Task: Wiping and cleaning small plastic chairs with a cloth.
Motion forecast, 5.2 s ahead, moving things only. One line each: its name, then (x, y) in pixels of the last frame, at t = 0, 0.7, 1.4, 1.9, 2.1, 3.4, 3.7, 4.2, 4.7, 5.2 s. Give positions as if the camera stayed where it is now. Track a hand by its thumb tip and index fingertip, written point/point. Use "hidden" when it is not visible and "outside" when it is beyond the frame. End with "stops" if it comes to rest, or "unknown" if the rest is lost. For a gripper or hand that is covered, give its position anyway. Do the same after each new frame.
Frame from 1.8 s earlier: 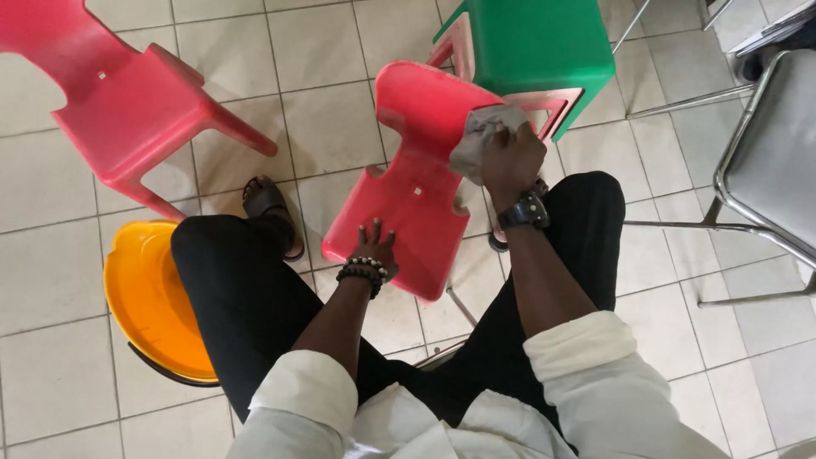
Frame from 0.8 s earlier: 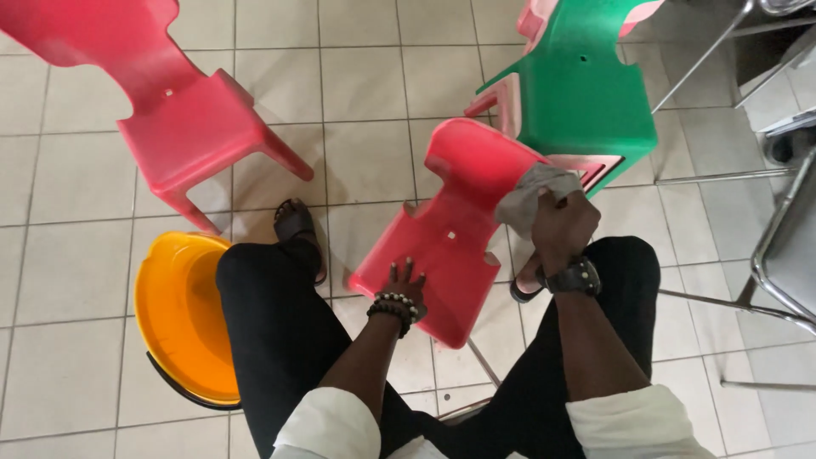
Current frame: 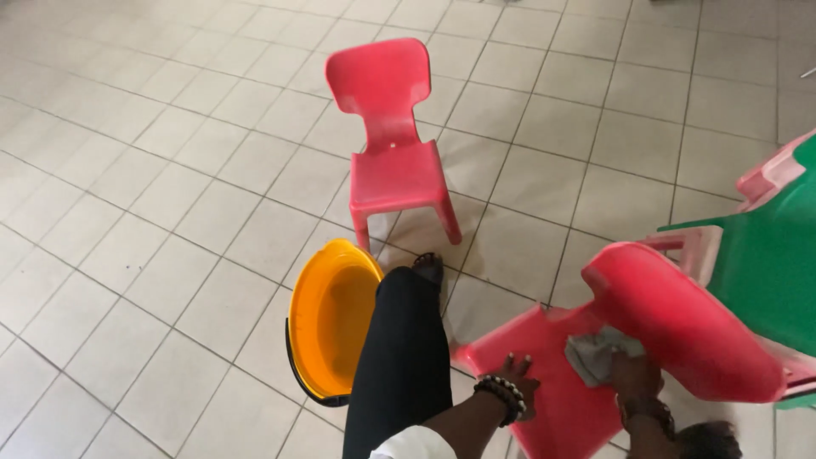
small red plastic chair: (606, 338) (582, 365) (576, 351) (588, 246) (544, 156) (373, 131) (374, 166) stops
grey cloth: (597, 353) (540, 442) (544, 437) (650, 370) (655, 369) hidden (554, 439) (604, 411) (705, 428) (725, 431)
left hand: (528, 414)/(539, 382) (534, 402)/(548, 391) (504, 337)/(476, 322) (521, 299)/(509, 291) (488, 237)/(482, 226) (344, 163)/(325, 167) (345, 189)/(324, 186) (512, 236)/(520, 239) (614, 341)/(607, 342) (689, 298)/(652, 272)
right hand: (589, 330)/(593, 326) (550, 407)/(542, 404) (574, 453)/(572, 444) (686, 398)/(685, 367) (690, 420)/(683, 387) unknown

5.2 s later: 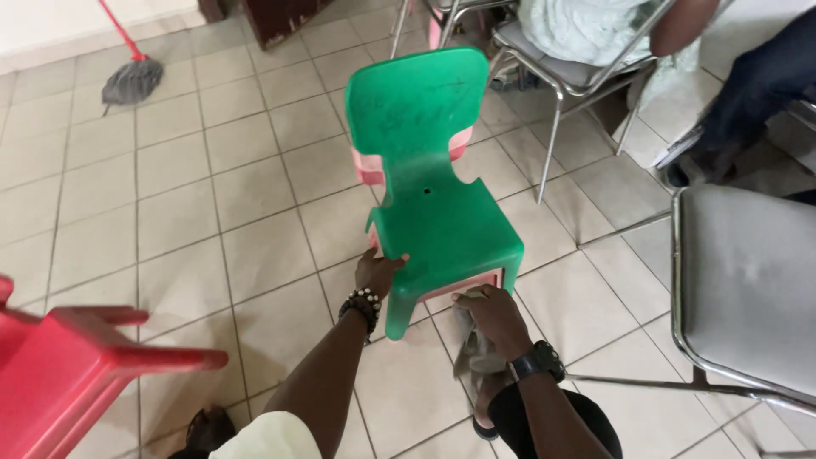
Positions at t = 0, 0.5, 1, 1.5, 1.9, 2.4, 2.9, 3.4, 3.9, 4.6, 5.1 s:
small green plastic chair: (428, 196) (433, 188) (454, 143) (347, 171) (265, 316) (297, 385) (342, 374) (325, 414) (326, 424) (330, 422) (333, 428)
grey cloth: (472, 347) (460, 332) (476, 347) (464, 366) (450, 393) (417, 457) (447, 444) (377, 407) (377, 451) (342, 452) outside
left hand: (404, 258)/(379, 251) (401, 219)/(397, 219) (424, 180)/(427, 171) (263, 235)/(297, 222) (180, 413)/(221, 389) (261, 444)/(273, 455) (307, 418)/(303, 446) (174, 409)/(144, 394) (264, 378)/(240, 381) (281, 384)/(253, 381) (276, 391)/(253, 378)
right hand: (469, 308)/(449, 297) (462, 299)/(449, 293) (456, 310)/(457, 309) (448, 329)/(443, 329) (429, 327)/(403, 327) (375, 435)/(385, 416) (412, 432)/(426, 417) (384, 415)/(382, 371) (375, 443)/(383, 431) (348, 454)/(351, 439) outside

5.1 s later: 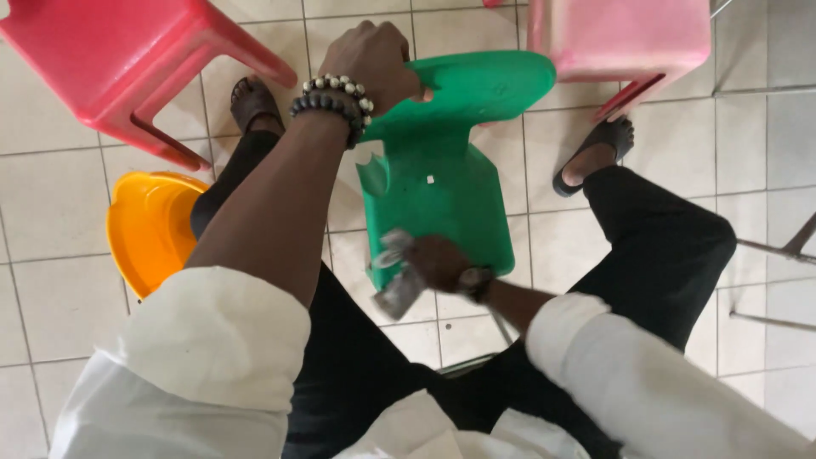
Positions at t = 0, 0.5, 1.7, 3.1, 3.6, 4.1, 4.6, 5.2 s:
small green plastic chair: (433, 172) (439, 166) (429, 125) (464, 159) (457, 174) (458, 161) (465, 149) (463, 156)
grey cloth: (398, 272) (383, 203) (473, 186) (405, 180) (468, 55) outside (382, 140) (431, 146)
left hand: (426, 94)/(395, 71) (430, 82)/(400, 61) (377, 54)/(352, 51) (398, 98)/(405, 121) (388, 107)/(410, 123) (391, 129)/(413, 104) (372, 111)/(403, 105) (408, 133)/(422, 104)
right hand: (410, 250)/(400, 233) (380, 231)/(388, 198) (482, 197)/(487, 186) (402, 184)/(405, 156) (447, 89)/(482, 43) (490, 3)/outside (401, 168)/(414, 140) (398, 183)/(401, 146)

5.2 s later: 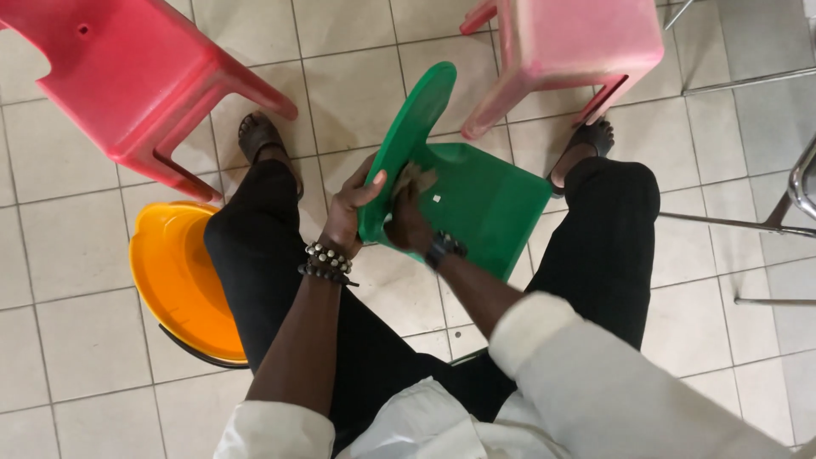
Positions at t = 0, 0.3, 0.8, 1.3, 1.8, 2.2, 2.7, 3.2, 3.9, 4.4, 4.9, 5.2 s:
small green plastic chair: (440, 189) (439, 186) (432, 194) (441, 206) (444, 190) (434, 191) (439, 192) (437, 198) stops
grey cloth: (413, 182) (378, 214) (445, 107) (448, 193) (422, 200) (507, 146) (415, 234) (523, 183) (444, 251) (440, 226) stops
right hand: (386, 217)/(387, 185) (369, 253)/(373, 234) (429, 123)/(445, 105) (459, 198)/(460, 180) (421, 233)/(412, 209) (495, 157)/(496, 150) (422, 248)/(419, 235) (532, 207)/(532, 203) (429, 244)/(433, 246) (437, 235)/(431, 211) (439, 236)/(430, 214) (441, 241)/(429, 212)

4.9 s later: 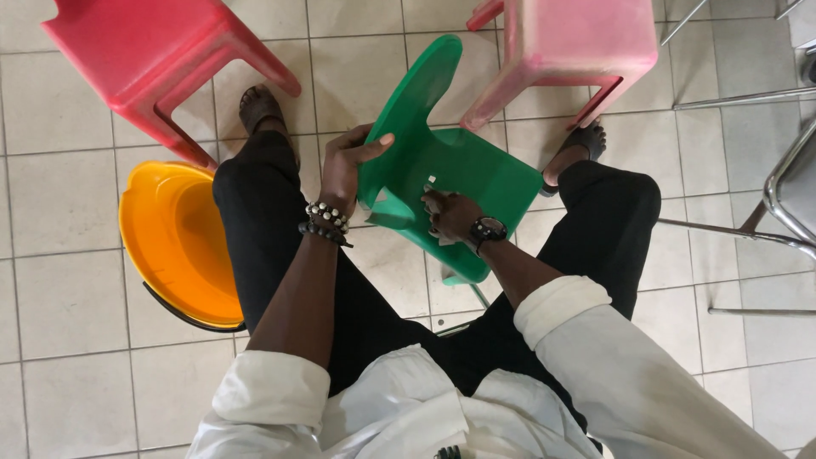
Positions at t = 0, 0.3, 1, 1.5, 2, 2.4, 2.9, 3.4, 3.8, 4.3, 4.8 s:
grey cloth: (435, 210) (435, 211) (434, 216) (439, 225) (372, 265) (428, 295) (421, 199) (457, 179) (438, 193) (434, 206) (438, 191)
right hand: (432, 220)/(424, 198) (433, 225)/(423, 196) (433, 228)/(422, 206) (436, 238)/(436, 226) (388, 253)/(383, 250) (402, 281)/(404, 284) (471, 198)/(470, 196) (521, 148)/(519, 148) (458, 189)/(465, 183) (438, 208)/(439, 203) (440, 194)/(439, 196)

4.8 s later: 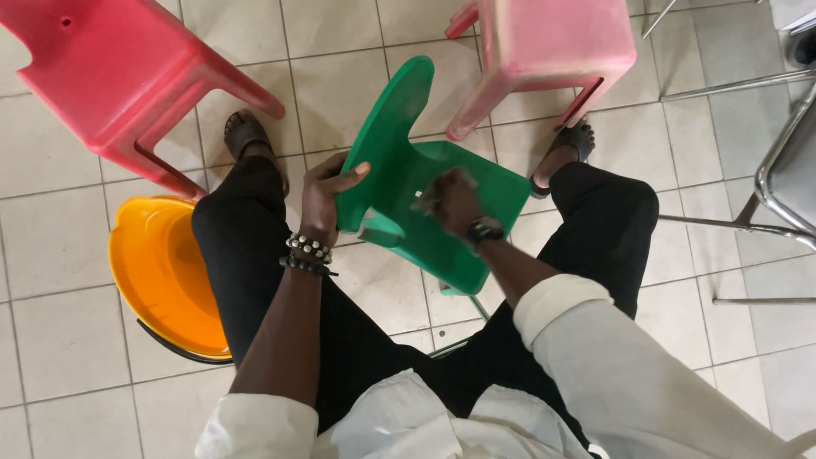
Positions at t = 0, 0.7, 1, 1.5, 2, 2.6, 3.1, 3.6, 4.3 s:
small green plastic chair: (420, 187) (424, 183) (430, 180) (425, 181) (426, 182) (429, 179) (420, 182) (428, 179) (421, 162)
grey cloth: (430, 200) (423, 174) (375, 185) (419, 106) (361, 205) (431, 218) (458, 210) (478, 204) (503, 216)
left hand: (363, 167)/(366, 155) (360, 158)/(368, 141) (354, 155)/(369, 139) (360, 153)/(371, 141) (324, 138)/(367, 140) (346, 148)/(366, 131) (353, 160)/(359, 134) (363, 156)/(366, 130) (336, 155)/(334, 138)
right hand: (432, 204)/(431, 205) (421, 169)/(418, 168) (377, 170)/(376, 167) (421, 98)/(421, 94) (358, 206)/(353, 186) (429, 210)/(423, 208) (475, 250)/(480, 249) (478, 217)/(485, 212) (518, 215)/(523, 213)

